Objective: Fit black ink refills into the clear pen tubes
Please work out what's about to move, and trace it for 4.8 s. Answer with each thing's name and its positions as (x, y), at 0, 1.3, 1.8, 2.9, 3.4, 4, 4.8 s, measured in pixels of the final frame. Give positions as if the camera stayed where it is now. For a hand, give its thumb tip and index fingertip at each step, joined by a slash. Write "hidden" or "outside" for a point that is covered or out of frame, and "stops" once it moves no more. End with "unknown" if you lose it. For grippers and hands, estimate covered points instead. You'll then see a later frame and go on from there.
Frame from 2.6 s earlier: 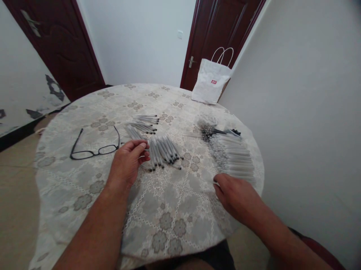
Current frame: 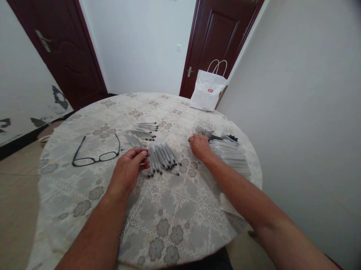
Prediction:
clear pen tube: (136, 150) (140, 150) (135, 151) (136, 151) (142, 153) (147, 156) (145, 156)
folded white tissue: (230, 205) (236, 198) (237, 203) (242, 205) stops
left hand: (149, 152)/(148, 152) (152, 154)/(149, 152) (148, 153)/(147, 152) (151, 152)/(150, 153) (157, 154)/(158, 155) (161, 158)/(163, 158) (160, 157)/(161, 159)
right hand: (193, 143)/(192, 143) (245, 206)/(240, 199) (245, 212)/(239, 200) (181, 160)/(183, 160) (171, 171)/(171, 172) (180, 157)/(178, 169) (178, 161)/(176, 169)

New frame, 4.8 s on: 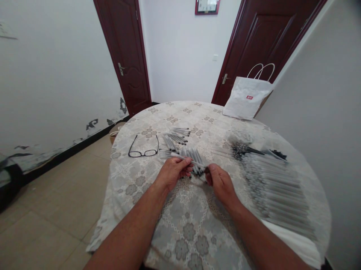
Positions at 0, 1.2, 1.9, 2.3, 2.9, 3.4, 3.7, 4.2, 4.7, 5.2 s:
left hand: (192, 159)/(192, 162) (192, 158)/(191, 160) (191, 159)/(191, 160) (188, 156)/(188, 159) (181, 152)/(182, 155) stops
right hand: (209, 167)/(206, 175) (208, 166)/(205, 169) (206, 168)/(205, 169) (206, 168)/(206, 167) (212, 171)/(208, 171) (271, 150)/(267, 147) (255, 148)/(251, 143) (206, 175)/(203, 173) (233, 155)/(230, 155) (258, 146)/(254, 146)

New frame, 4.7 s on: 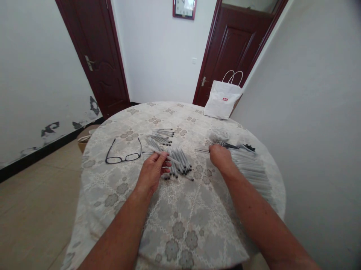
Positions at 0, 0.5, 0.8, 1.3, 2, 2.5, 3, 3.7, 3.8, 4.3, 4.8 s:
clear pen tube: hidden hidden hidden hidden hidden (187, 174) (172, 170) (174, 175) (177, 180) (175, 165) (168, 168)
left hand: (168, 153)/(168, 156) (168, 153)/(169, 156) (171, 155)/(172, 159) (175, 163)/(179, 162) (184, 170)/(187, 177) (185, 167)/(188, 170) (176, 160)/(177, 162) (175, 159)/(174, 157) (176, 160)/(173, 157) (177, 159)/(173, 160) (177, 159)/(173, 162)
right hand: (214, 152)/(212, 153) (234, 143)/(231, 143) (246, 147)/(243, 146) (204, 151)/(202, 146) (184, 166)/(181, 169) (189, 161)/(186, 162) (210, 155)/(206, 155) (230, 139)/(229, 139) (232, 132)/(232, 130) (188, 172)/(186, 171) (213, 156)/(210, 156)

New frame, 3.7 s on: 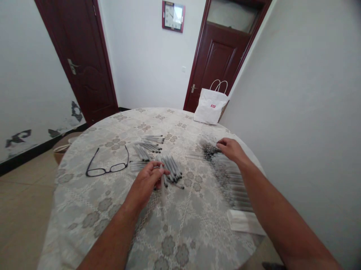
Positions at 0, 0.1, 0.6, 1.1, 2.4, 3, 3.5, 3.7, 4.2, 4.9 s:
clear pen tube: (163, 186) (167, 191) (164, 174) (157, 178) (151, 170) (149, 168) (149, 166) (152, 166) (159, 166) (157, 168)
thin pen refill: hidden hidden hidden (196, 161) (179, 168) (181, 167) (179, 157) (171, 170) stops
right hand: (218, 145)/(217, 145) (220, 138)/(220, 136) (178, 181)/(176, 180) (203, 162)/(201, 163) (182, 174)/(182, 173) (186, 173)/(186, 173) (188, 167)/(187, 169) (181, 176)/(178, 178) (179, 172)/(181, 180) (180, 172)/(181, 182)

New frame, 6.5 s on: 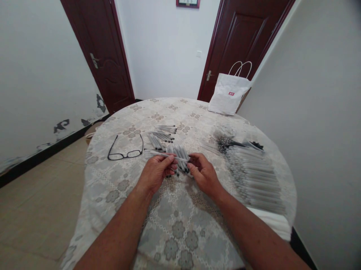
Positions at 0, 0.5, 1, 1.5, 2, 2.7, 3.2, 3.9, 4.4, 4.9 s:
clear pen tube: (166, 156) (167, 155) (163, 152) (164, 153) (167, 155) (167, 154) (176, 165) hidden hidden hidden
clear pen tube: hidden hidden hidden hidden hidden hidden hidden (183, 170) (183, 168) (168, 162)
left hand: (176, 158)/(176, 157) (173, 154)/(173, 156) (166, 149)/(165, 152) (170, 151)/(169, 154) (175, 154)/(173, 158) (175, 155)/(174, 159) (181, 165)/(184, 161) (184, 167)/(184, 180) (185, 164)/(186, 175) (169, 155)/(173, 160)
right hand: (190, 165)/(189, 158) (191, 165)/(190, 163) (194, 165)/(190, 163) (264, 137)/(262, 133) (195, 169)/(191, 164) (240, 153)/(238, 154) (259, 147)/(254, 147) (190, 161)/(187, 158) (185, 160)/(184, 165) (198, 155)/(196, 156)

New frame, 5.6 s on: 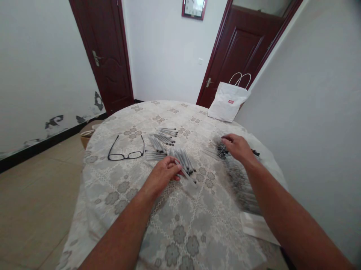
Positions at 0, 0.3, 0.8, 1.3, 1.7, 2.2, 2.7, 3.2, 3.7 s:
left hand: (183, 166)/(179, 164) (188, 171)/(184, 168) (185, 169)/(183, 168) (185, 170)/(184, 170) (186, 171)/(184, 169) (186, 172)/(185, 171) (186, 174)/(185, 173) (186, 176)/(186, 175) (186, 178)/(187, 178)
right hand: (223, 141)/(221, 140) (191, 182)/(190, 182) (214, 156)/(213, 155) (210, 154)/(209, 149) (208, 155)/(208, 151) (206, 151)/(203, 150) (208, 149)/(206, 148) (202, 150)/(200, 148) (208, 149)/(208, 148)

